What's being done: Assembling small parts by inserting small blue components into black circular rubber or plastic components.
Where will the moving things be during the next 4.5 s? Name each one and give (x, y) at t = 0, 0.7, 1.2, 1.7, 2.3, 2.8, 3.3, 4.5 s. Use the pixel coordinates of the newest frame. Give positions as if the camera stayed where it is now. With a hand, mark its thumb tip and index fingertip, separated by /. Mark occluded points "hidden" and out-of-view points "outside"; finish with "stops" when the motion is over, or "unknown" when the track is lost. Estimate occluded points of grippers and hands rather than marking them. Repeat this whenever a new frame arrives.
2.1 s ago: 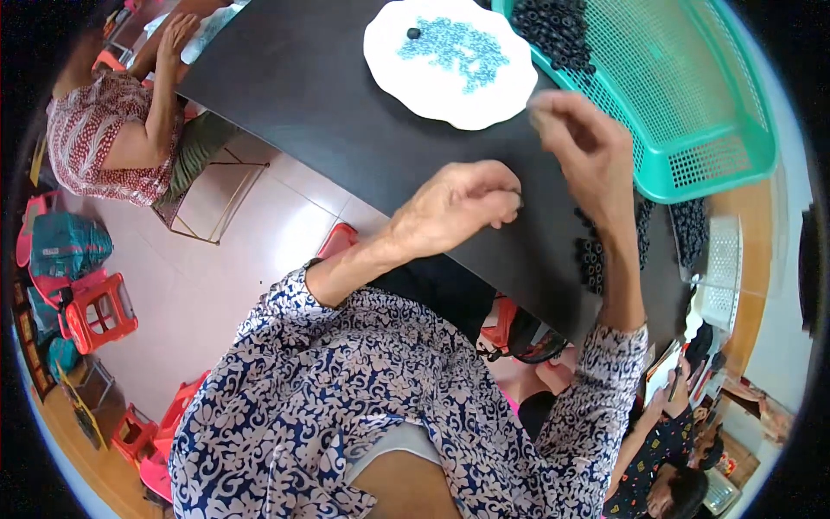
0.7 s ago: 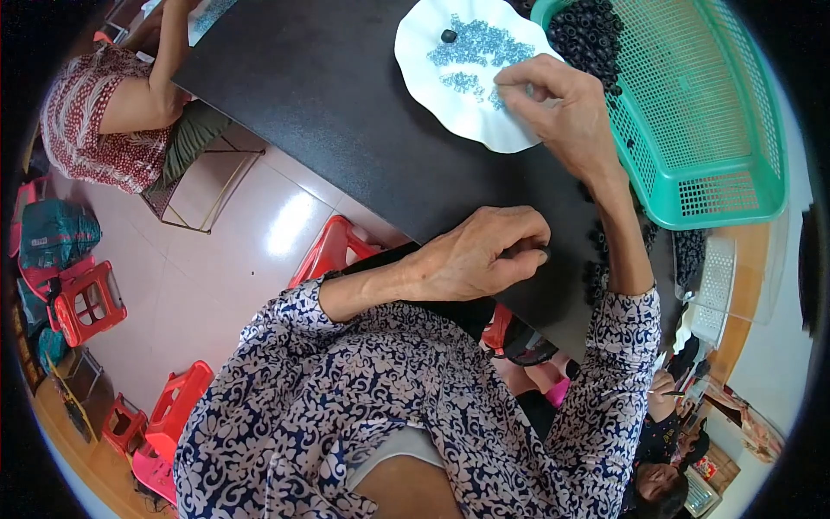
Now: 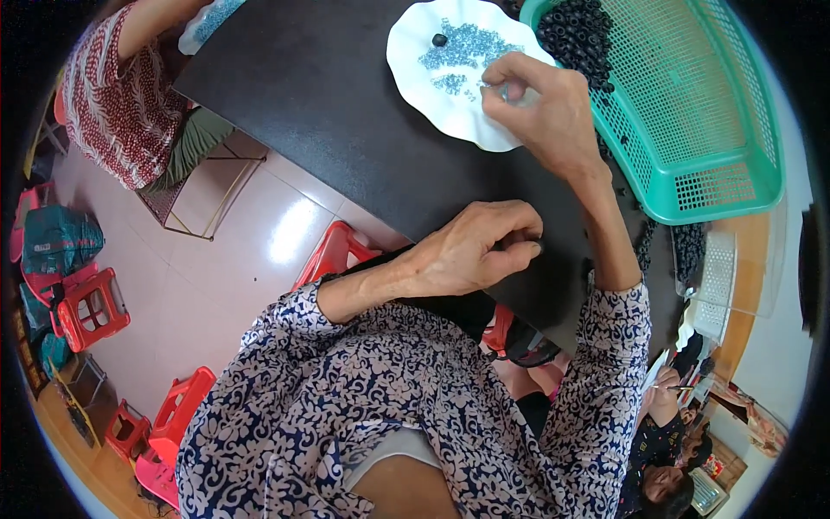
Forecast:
black ring housing: (538, 241) (536, 211) (539, 223) (537, 214) (532, 211) (532, 207) (534, 197) (554, 192)
small blue insert: (482, 86) (547, 218) (544, 228) (541, 219) hidden hidden hidden hidden
left hand: (531, 254)/(532, 236) (531, 207)/(535, 210) (537, 218)/(537, 220) (537, 212)/(541, 215) (531, 210)/(535, 208) (532, 203)/(532, 209) (535, 193)/(536, 200) (553, 187)/(555, 191)
right hand: (494, 93)/(496, 79) (547, 231)/(556, 214) (542, 235)/(550, 221) (542, 229)/(547, 208) (541, 225)/(542, 209) (640, 190)/(642, 176) (618, 193)/(617, 180) (563, 213)/(567, 193)

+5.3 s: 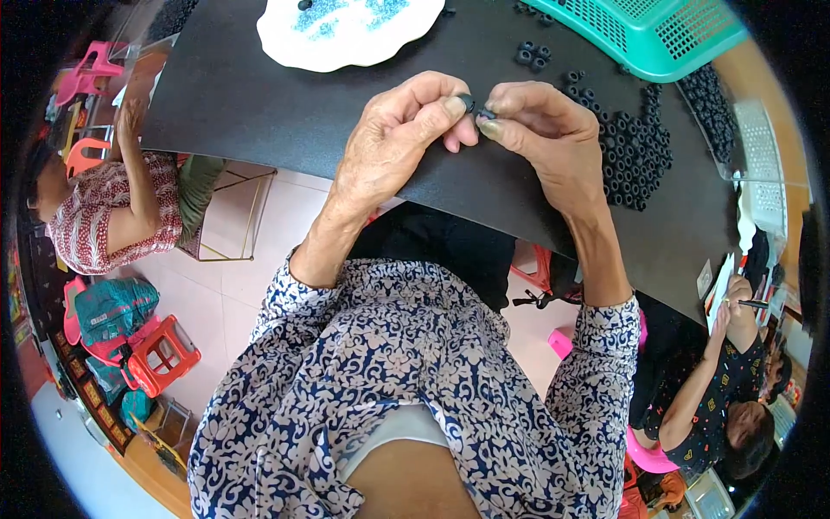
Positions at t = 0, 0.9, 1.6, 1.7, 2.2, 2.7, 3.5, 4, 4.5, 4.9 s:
black ring housing: (464, 103) (468, 116) (478, 144) (476, 145) (473, 147) (478, 130) (479, 139) hidden hidden hidden
small black plug: (486, 114) (480, 126) (487, 157) (485, 158) hidden hidden hidden hidden hidden hidden
left hand: (456, 100)/(473, 103) (460, 115)/(479, 115) (476, 149)/(485, 146) (472, 150)/(480, 144) (467, 151)/(480, 146) (473, 125)/(489, 136) (476, 136)/(492, 143) (466, 137)/(481, 142) (477, 144)/(490, 148) (482, 153)/(494, 156)
right hand: (492, 133)/(498, 110) (485, 140)/(489, 107) (485, 162)/(492, 131) (482, 165)/(488, 131) (479, 170)/(486, 127) (485, 156)/(473, 116) (490, 153)/(484, 132) (679, 114)/(676, 99) (628, 67)/(622, 62) (561, 37)/(554, 20)

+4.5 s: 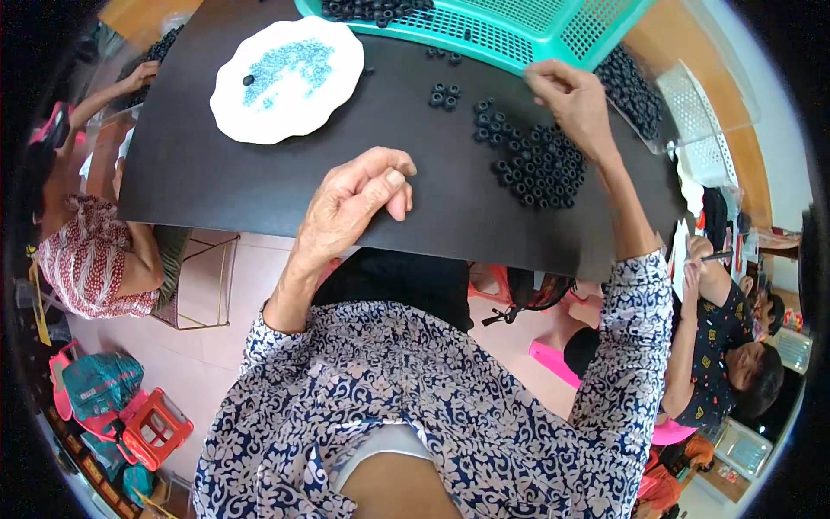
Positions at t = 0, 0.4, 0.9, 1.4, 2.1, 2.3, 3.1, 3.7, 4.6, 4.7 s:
black ring housing: hidden (461, 64) (429, 110) (431, 130) (444, 136) (433, 140) (418, 169) (401, 175) (392, 182) (392, 182)
left hand: (399, 173)/(413, 175) (405, 179)/(417, 181) (393, 133)/(418, 137) (412, 124)/(430, 130) (422, 133)/(447, 134) (409, 134)/(438, 131) (406, 174)/(418, 167) (386, 181)/(403, 174) (379, 185)/(396, 176) (379, 185)/(396, 177)
right hand: (532, 76)/(528, 74) (469, 67)/(462, 53) (438, 123)/(432, 100) (438, 141)/(437, 117) (442, 150)/(443, 124) (435, 153)/(433, 125) (406, 111)/(395, 103) (305, 87)/(293, 76) (415, 185)/(407, 175) (414, 187)/(407, 176)

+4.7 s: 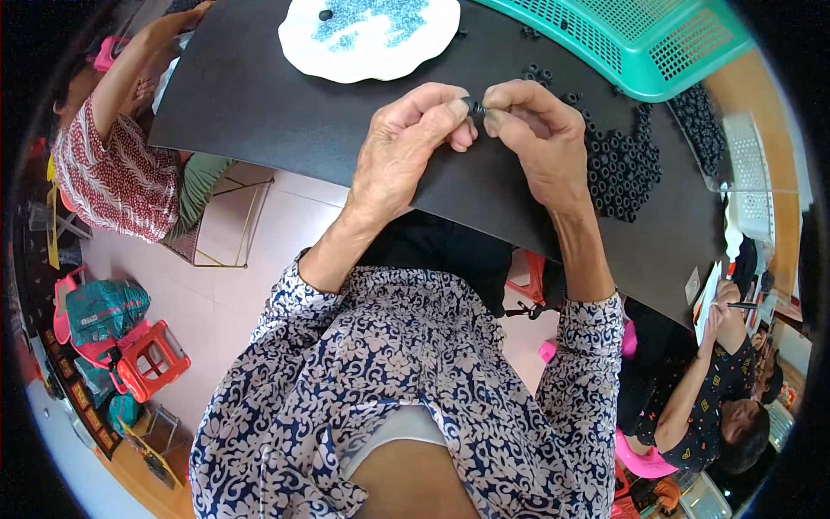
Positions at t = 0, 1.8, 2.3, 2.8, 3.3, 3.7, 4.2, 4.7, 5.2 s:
black ring housing: (471, 108) (469, 88) (465, 73) (460, 71) (458, 76) (457, 77) (460, 81) (466, 87) (465, 89)
small black plug: hidden hidden hidden (491, 84) (482, 87) (479, 92) stops
left hand: (456, 105)/(475, 105) (462, 86)/(476, 89) (452, 69)/(470, 72) (450, 67)/(469, 74) (446, 73)/(464, 75) (447, 73)/(464, 77) (449, 77)/(466, 80) (455, 84)/(470, 87) (456, 87)/(468, 90)
right hand: (493, 119)/(489, 104) (588, 83)/(581, 71) (505, 79)/(498, 69) (500, 88)/(483, 72) (494, 94)/(483, 80) (492, 102)/(485, 86) (488, 106)/(494, 90) stops

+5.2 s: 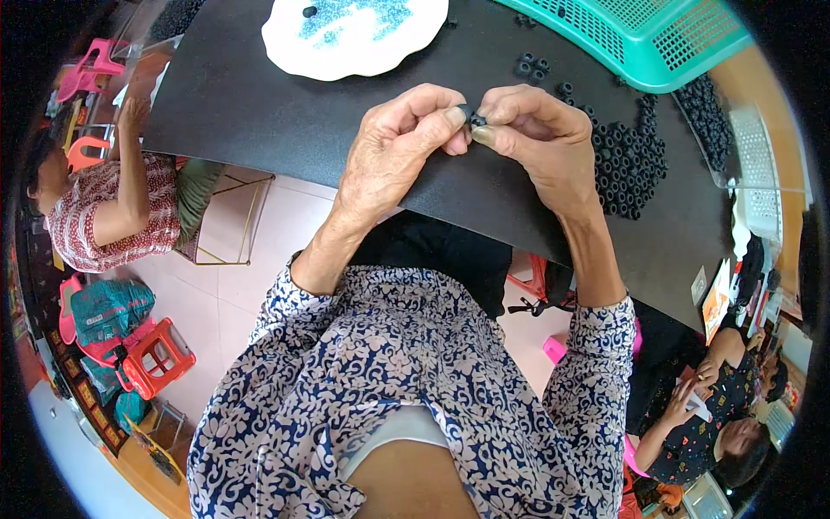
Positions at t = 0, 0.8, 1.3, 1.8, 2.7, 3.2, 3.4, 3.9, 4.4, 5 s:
black ring housing: (464, 113) (465, 116) (472, 120) (472, 129) (482, 156) (474, 140) (477, 133) (474, 116) (469, 117) hidden
small black plug: (477, 122) (476, 126) (481, 130) (479, 138) (488, 167) hidden hidden hidden hidden hidden
left hand: (454, 114)/(468, 112) (459, 114)/(474, 114) (465, 120)/(479, 117) (463, 129)/(479, 127) (478, 158)/(496, 152) (470, 143)/(488, 139) (467, 133)/(489, 137) (460, 105)/(486, 126) (458, 103)/(478, 119) (460, 110)/(480, 120)
right hand: (485, 139)/(491, 120) (481, 144)/(489, 125) (484, 147)/(494, 127) (483, 157)/(493, 138) (490, 178)/(491, 142) (477, 157)/(479, 127) (482, 137)/(483, 109) (487, 122)/(477, 95) (477, 128)/(471, 99) (723, 112)/(725, 108)

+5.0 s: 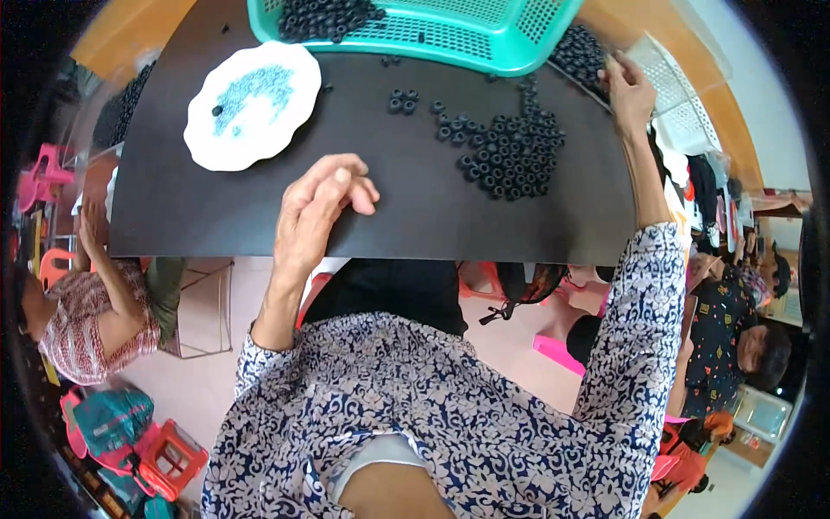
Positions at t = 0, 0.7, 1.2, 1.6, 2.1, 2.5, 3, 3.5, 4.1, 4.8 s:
black ring housing: hidden hidden (449, 119) (389, 165) (372, 184) (371, 203) (358, 207) (348, 194) (327, 177) (324, 182)
small black plug: hidden hidden hidden hidden hidden hidden (400, 186) (401, 168) (403, 147) (403, 147)
left hand: (343, 172)/(365, 171) (355, 181)/(375, 180) (360, 181)/(377, 174) (372, 176)/(381, 166) (368, 196)/(374, 182) (366, 212)/(377, 197) (346, 213)/(362, 203) (332, 195)/(355, 188) (322, 190)/(329, 178) (318, 192)/(323, 181)
right hand: (601, 59)/(604, 53) (446, 102)/(448, 90) (451, 122)/(455, 104) (405, 172)/(393, 147) (397, 185)/(386, 169) (392, 208)/(384, 196) (406, 196)/(403, 184) (397, 186)/(383, 161) (283, 90)/(270, 85) (252, 83)/(236, 89)

